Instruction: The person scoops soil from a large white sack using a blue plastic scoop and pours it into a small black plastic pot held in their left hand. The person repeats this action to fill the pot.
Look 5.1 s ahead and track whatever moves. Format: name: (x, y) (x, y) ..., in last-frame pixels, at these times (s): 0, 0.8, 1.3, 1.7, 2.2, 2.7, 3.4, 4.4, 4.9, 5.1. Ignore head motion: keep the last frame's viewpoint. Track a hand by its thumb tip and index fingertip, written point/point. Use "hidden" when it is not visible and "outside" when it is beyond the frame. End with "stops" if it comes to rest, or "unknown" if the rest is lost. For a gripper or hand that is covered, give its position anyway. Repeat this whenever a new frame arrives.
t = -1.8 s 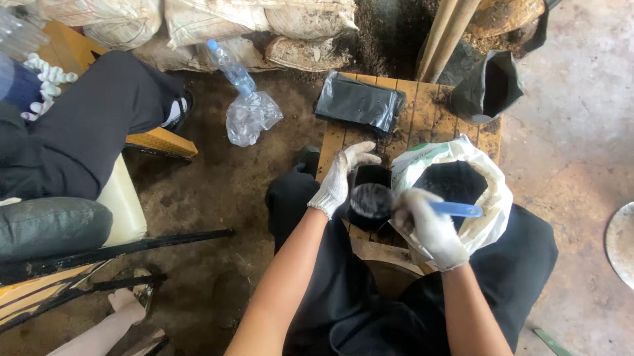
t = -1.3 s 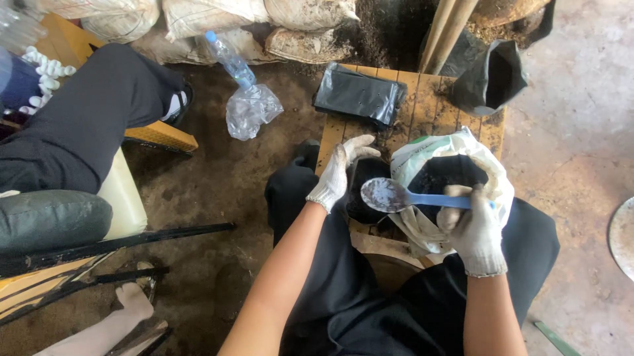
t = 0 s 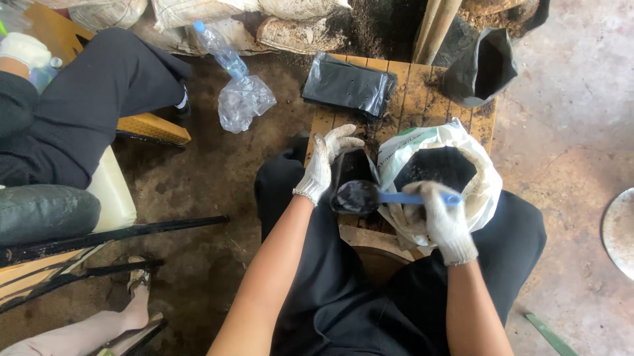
blue plastic scoop: (391, 198) (456, 195) (546, 192) (486, 180) (489, 185) (511, 187) (487, 190) (392, 201) (417, 187) (426, 180)
left hand: (329, 131)/(354, 131) (331, 135)/(355, 129) (342, 128)/(355, 128) (341, 128)/(354, 125) (337, 129)/(350, 129) (334, 132)/(348, 129) (343, 128)/(354, 125) (333, 134)/(355, 121) (341, 139)/(357, 133) (344, 137)/(354, 127)
right hand: (414, 185)/(406, 195) (513, 187)/(478, 194) (598, 181)/(553, 195) (512, 159)/(481, 177) (528, 169)/(500, 180) (520, 169)/(498, 187) (519, 169)/(488, 184) (396, 196)/(384, 202) (436, 179)/(417, 187) (466, 167)/(438, 182)

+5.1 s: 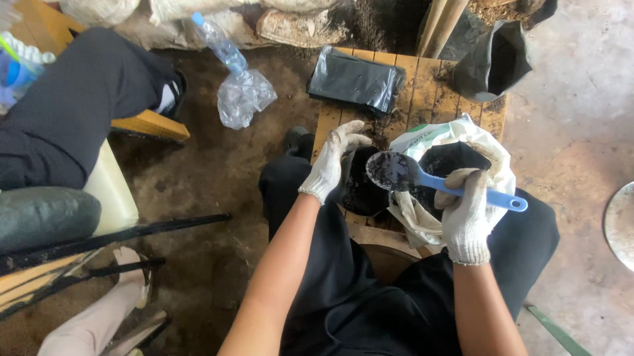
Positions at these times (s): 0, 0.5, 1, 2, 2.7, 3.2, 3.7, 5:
blue plastic scoop: (438, 183) (403, 193) (405, 193) (399, 199) (409, 186) (398, 203) (397, 182) (510, 194)
left hand: (352, 138)/(361, 127) (336, 128)/(363, 121) (333, 129)/(360, 124) (326, 126)/(353, 124) (327, 126)/(355, 124) (327, 126)/(357, 123) (327, 127)/(359, 125) (333, 135)/(367, 128)
right hand: (479, 170)/(451, 185) (422, 178)/(406, 203) (412, 179)/(402, 202) (400, 183)/(389, 202) (402, 171)/(395, 192) (395, 188)/(386, 209) (391, 172)/(380, 189) (555, 176)/(500, 206)

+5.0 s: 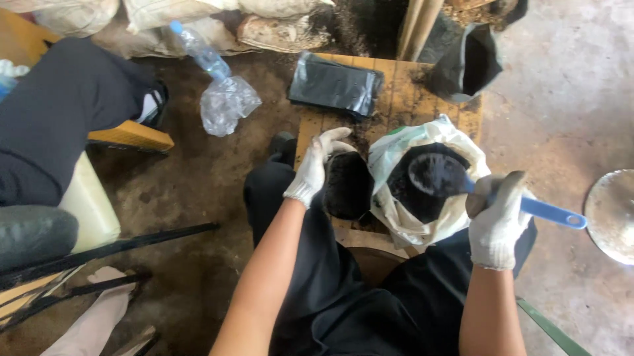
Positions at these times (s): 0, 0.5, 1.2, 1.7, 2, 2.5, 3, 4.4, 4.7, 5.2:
blue plastic scoop: (485, 192) (471, 200) (468, 189) (479, 196) (493, 197) (468, 184) (494, 194) (381, 217) (408, 207) (384, 197)
left hand: (314, 139)/(348, 131) (324, 132)/(346, 129) (323, 132)/(340, 129) (317, 133)/(342, 126) (315, 135)/(342, 127) (317, 131)/(345, 126) (318, 129)/(345, 125) (312, 135)/(346, 128) stops
right hand: (526, 172)/(477, 204) (478, 177)/(453, 202) (463, 168)/(447, 182) (499, 175)/(463, 191) (520, 179)/(481, 193) (466, 166)/(449, 182) (506, 176)/(478, 188) (364, 209)/(362, 209) (401, 197)/(385, 197) (369, 180)/(366, 191)

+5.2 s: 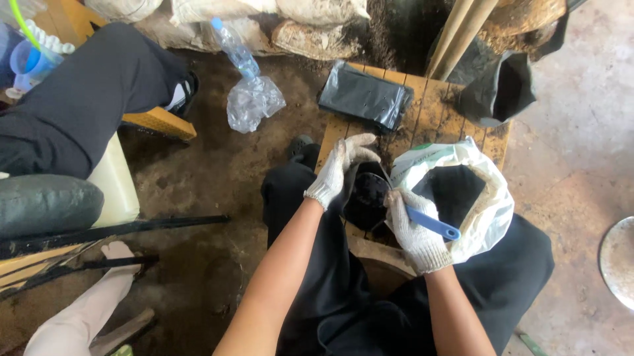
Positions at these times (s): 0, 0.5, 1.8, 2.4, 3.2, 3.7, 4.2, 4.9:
blue plastic scoop: (404, 208) (403, 205) (399, 201) (389, 193) (386, 198) (382, 205) (395, 218) (398, 215)
left hand: (339, 135)/(371, 133) (342, 132)/(370, 132) (351, 136)/(372, 135) (341, 136)/(377, 137) (343, 134)/(373, 136) (373, 142)/(371, 139) (335, 133)/(362, 138) (357, 141)/(371, 136)
right hand: (391, 190)/(386, 201) (393, 188)/(383, 203) (386, 188)/(378, 197) (400, 213)/(398, 202) (388, 206)/(388, 203) (371, 223)/(370, 197) (406, 233)/(400, 206) (406, 212)/(392, 211)

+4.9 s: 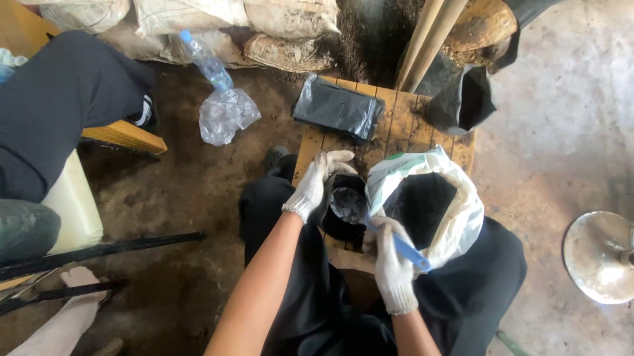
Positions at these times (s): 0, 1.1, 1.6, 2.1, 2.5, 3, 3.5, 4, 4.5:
blue plastic scoop: (376, 227) (441, 227) (460, 226) (449, 218) (466, 231) (395, 238) (375, 237) (396, 221) (391, 215)
left hand: (333, 155)/(347, 150) (330, 147)/(345, 152) (327, 145)/(341, 150) (330, 146)/(345, 152) (339, 154)/(349, 156) (343, 162)/(347, 157) (323, 148)/(340, 153) (325, 144)/(350, 156) (319, 143)/(349, 149)
right hand: (384, 224)/(370, 223) (439, 214)/(418, 221) (479, 215)/(446, 218) (467, 202)/(431, 207) (496, 225)/(460, 228) (411, 208)/(404, 210) (359, 234)/(352, 221) (389, 208)/(375, 217) (386, 203)/(376, 215)

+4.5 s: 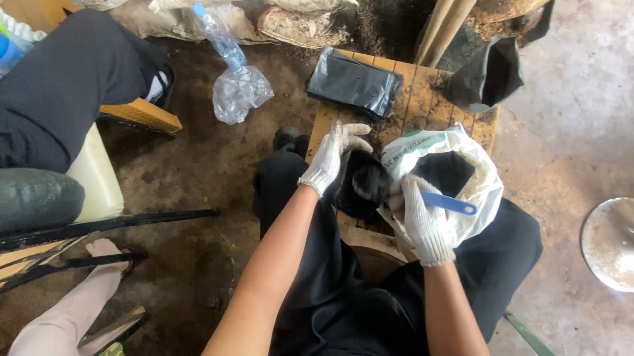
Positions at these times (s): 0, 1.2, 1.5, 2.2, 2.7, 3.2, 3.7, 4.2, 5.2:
blue plastic scoop: (408, 194) (398, 184) (398, 189) (402, 208) (402, 209) (397, 210) (406, 199) (402, 186) (425, 200)
left hand: (336, 119)/(367, 126) (348, 124)/(369, 131) (346, 122)/(368, 126) (368, 173)/(371, 139) (366, 157)/(368, 141) (363, 160)/(370, 144) (340, 134)/(355, 129) (357, 134)/(361, 134) (370, 181)/(372, 142)
right hand: (403, 181)/(392, 193) (384, 171)/(375, 182) (391, 179)/(381, 187) (407, 191)/(388, 202) (404, 190)/(386, 209) (399, 194)/(382, 214) (413, 189)/(399, 197) (399, 178)/(393, 185) (444, 186)/(428, 199)

